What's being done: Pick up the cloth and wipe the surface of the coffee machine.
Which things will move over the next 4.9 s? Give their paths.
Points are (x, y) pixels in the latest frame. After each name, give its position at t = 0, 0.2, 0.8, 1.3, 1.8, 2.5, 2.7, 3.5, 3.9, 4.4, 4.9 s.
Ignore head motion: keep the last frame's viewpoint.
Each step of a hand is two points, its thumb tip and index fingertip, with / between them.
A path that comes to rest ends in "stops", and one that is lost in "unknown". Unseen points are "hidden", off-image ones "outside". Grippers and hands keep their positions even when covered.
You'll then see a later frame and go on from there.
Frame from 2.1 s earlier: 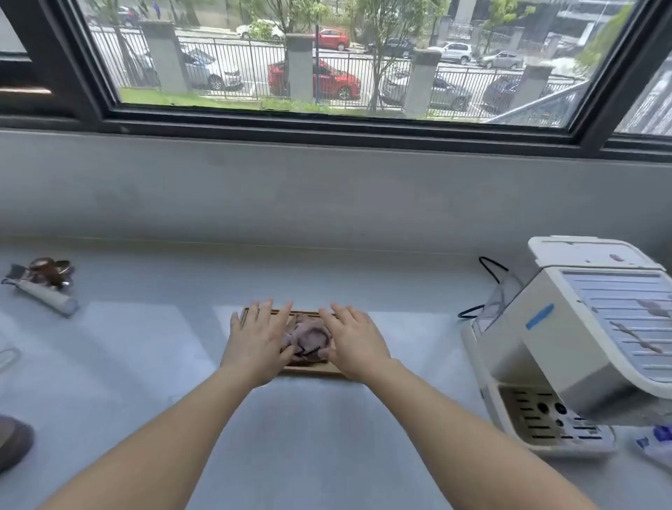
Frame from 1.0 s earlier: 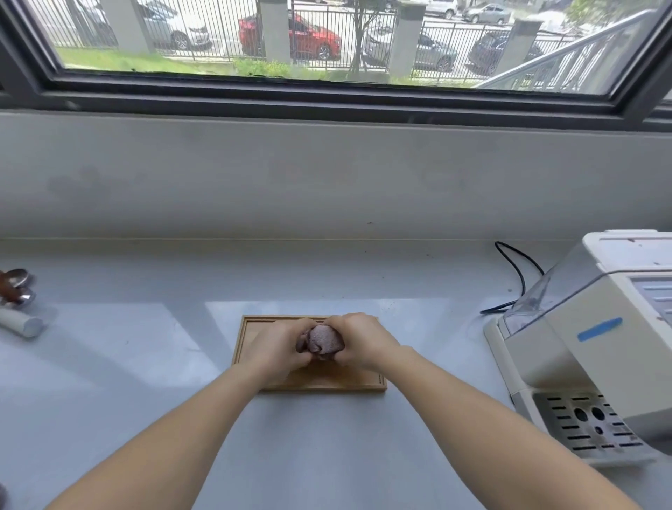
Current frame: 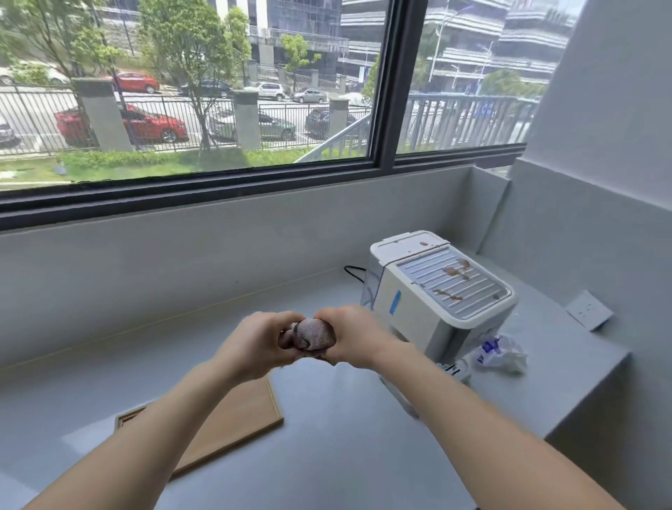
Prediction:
brown cloth: (309, 335) (348, 314) (502, 277) (519, 295) (506, 290) (533, 233) (502, 261) (477, 282) (481, 285) (472, 271) (455, 266)
left hand: (303, 353)/(307, 332) (339, 330)/(345, 306) (481, 290)/(496, 265) (504, 316)/(500, 285) (482, 317)/(475, 315) (482, 312)/(475, 314) (483, 312)/(476, 315) (481, 315)/(474, 315) stops
right hand: (322, 352)/(318, 332) (352, 330)/(357, 309) (509, 293)/(491, 265) (528, 318)/(493, 271) (498, 291)/(503, 281) (522, 229)/(523, 215) (499, 263)/(497, 250) (479, 289)/(471, 284) (484, 293)/(475, 287) (476, 267)/(467, 264) (453, 259)/(441, 258)

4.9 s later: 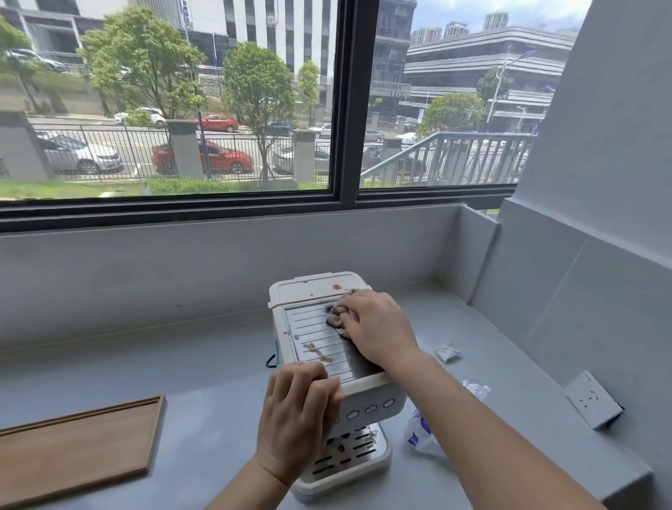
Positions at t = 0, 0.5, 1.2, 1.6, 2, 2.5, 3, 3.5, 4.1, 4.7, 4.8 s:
brown cloth: (341, 318) (343, 340) (333, 326) (301, 339) (292, 317) (327, 334) (335, 304) (340, 291) (309, 302) (331, 273) (327, 274)
left hand: (337, 388)/(333, 382) (340, 387)/(334, 382) (337, 388)/(333, 382) (338, 388)/(334, 379) (337, 386)/(334, 378) (333, 374)/(326, 387) stops
right hand: (343, 309)/(336, 306) (348, 342)/(337, 332) (333, 329)/(325, 321) (300, 349)/(289, 338) (294, 321)/(286, 315) (329, 338)/(319, 327) (340, 304)/(332, 298) (346, 284)/(342, 286) (317, 302)/(311, 303) (336, 272)/(331, 273) (333, 274)/(329, 275)

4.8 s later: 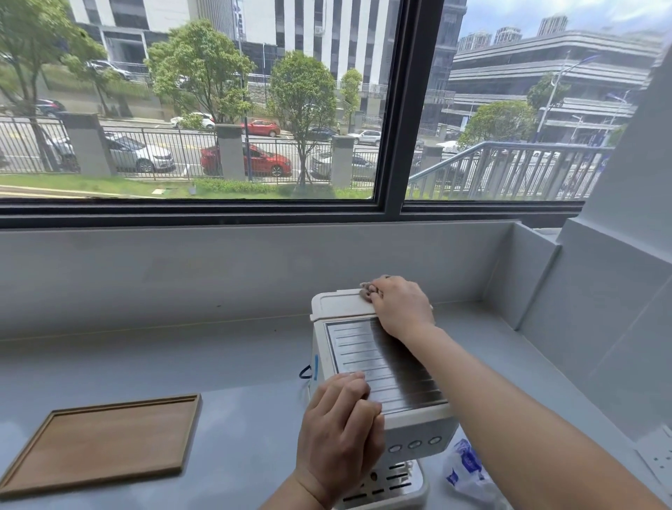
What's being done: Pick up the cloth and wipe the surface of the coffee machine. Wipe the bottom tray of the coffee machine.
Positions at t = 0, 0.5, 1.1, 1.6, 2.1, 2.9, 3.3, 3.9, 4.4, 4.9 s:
brown cloth: (371, 289) (379, 304) (380, 363) (382, 366) (368, 391) (371, 432) (368, 461) outside outside outside
left hand: (376, 404)/(375, 409) (374, 407)/(372, 411) (374, 402)/(362, 346) (385, 379)/(380, 353) (361, 405)/(372, 379) (360, 456)/(374, 418) (360, 485)/(367, 447) outside/(338, 504) outside outside
right hand: (376, 291)/(372, 290) (387, 305)/(382, 303) (384, 322)/(368, 303) (408, 342)/(402, 351) (408, 344)/(399, 348) (412, 349)/(402, 360) (408, 351)/(408, 366) (428, 401)/(419, 381) outside/(386, 491) outside/(444, 508)

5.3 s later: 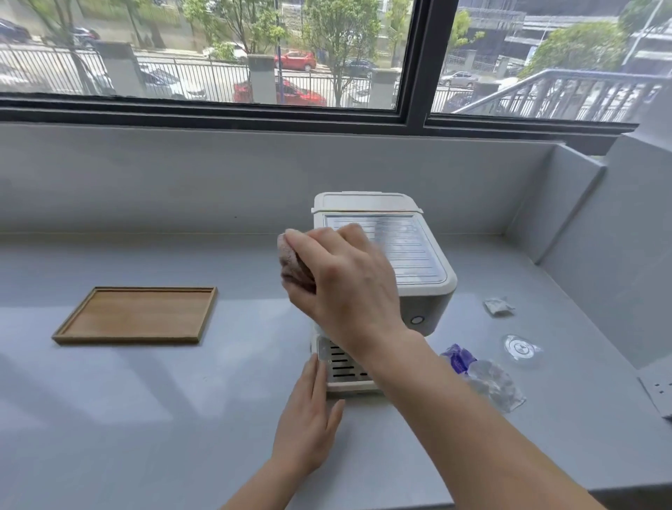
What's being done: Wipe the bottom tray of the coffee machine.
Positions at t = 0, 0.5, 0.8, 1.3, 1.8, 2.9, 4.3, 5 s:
brown cloth: (296, 263) (405, 304) (437, 379) (410, 370) (394, 350) (361, 338) (362, 351) (346, 350)
left hand: (341, 395)/(322, 354) (338, 400)/(315, 361) (339, 403)/(318, 361) (332, 394)/(317, 358) (335, 387)/(310, 356) (336, 387)/(311, 357) (330, 384)/(308, 354) (331, 385)/(309, 355)
right hand: (291, 273)/(291, 240) (408, 306)/(401, 278) (424, 384)/(426, 357) (402, 374)/(412, 357) (390, 354)/(390, 343) (362, 344)/(367, 340) (360, 353)/(359, 345) (347, 355)/(337, 339)

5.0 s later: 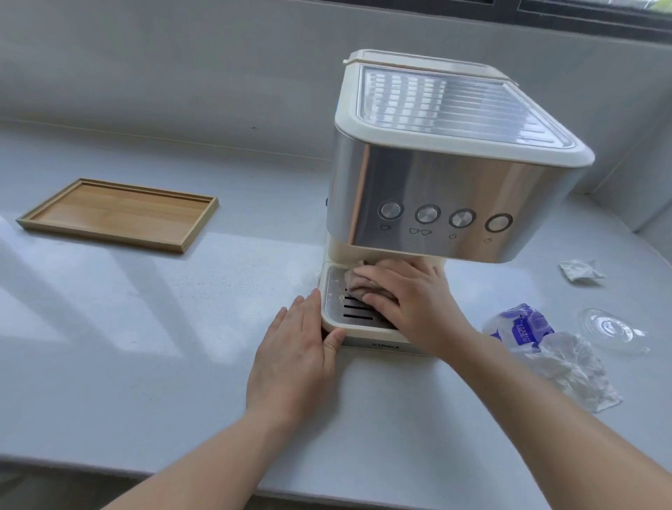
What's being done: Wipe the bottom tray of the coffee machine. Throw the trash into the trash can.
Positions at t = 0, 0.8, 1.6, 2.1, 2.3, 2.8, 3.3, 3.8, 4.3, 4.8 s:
brown cloth: (365, 284) (343, 292) (347, 290) (376, 297) (342, 286) (327, 295) (330, 364) (401, 380) (335, 373) (311, 376)
left hand: (338, 325)/(316, 285) (337, 326)/(319, 295) (340, 331)/(327, 296) (392, 305)/(386, 281) (358, 294)/(355, 273) (337, 305)/(347, 286) (340, 396)/(347, 371) (403, 433)/(412, 369) (308, 422)/(332, 356) (256, 383)/(269, 343)
right hand: (366, 291)/(355, 268) (354, 302)/(340, 293) (365, 315)/(380, 257) (409, 326)/(433, 285) (406, 325)/(425, 291) (410, 324)/(428, 289) (411, 324)/(426, 289) (405, 411)/(421, 362) (324, 394)/(322, 361) (289, 426)/(296, 345)

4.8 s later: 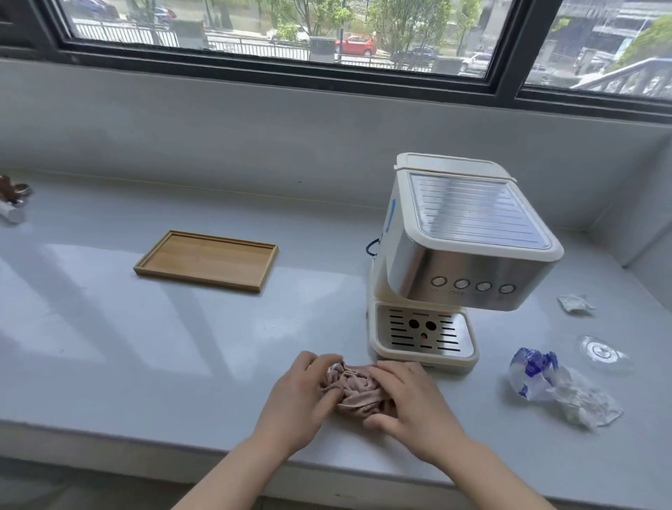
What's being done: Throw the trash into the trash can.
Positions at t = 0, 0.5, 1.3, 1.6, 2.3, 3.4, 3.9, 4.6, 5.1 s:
brown cloth: (357, 390) (346, 388) (237, 354) (240, 362) (253, 366) (229, 360) stops
clear and purple plastic wrapper: (533, 371) (533, 371) (533, 371) (533, 371) (533, 371) (533, 371) (533, 371) (520, 376) (527, 448)
crumpled white tissue: (588, 401) (588, 401) (588, 401) (588, 401) (588, 401) (588, 401) (588, 401) (581, 400) (589, 453)
left hand: (337, 393)/(344, 365) (339, 395)/(341, 377) (213, 364)/(220, 350) (214, 370)/(226, 345) (240, 371)/(248, 327) (513, 428)/(513, 386) (529, 383)/(544, 337) (516, 405)/(511, 357) (527, 495)/(512, 429)
right hand: (363, 424)/(361, 366) (360, 396)/(362, 391) (239, 358)/(239, 345) (237, 368)/(234, 343) (272, 381)/(278, 344) (590, 437)/(586, 413) (579, 411)/(574, 381) (605, 416)/(598, 417) (617, 466)/(596, 454)

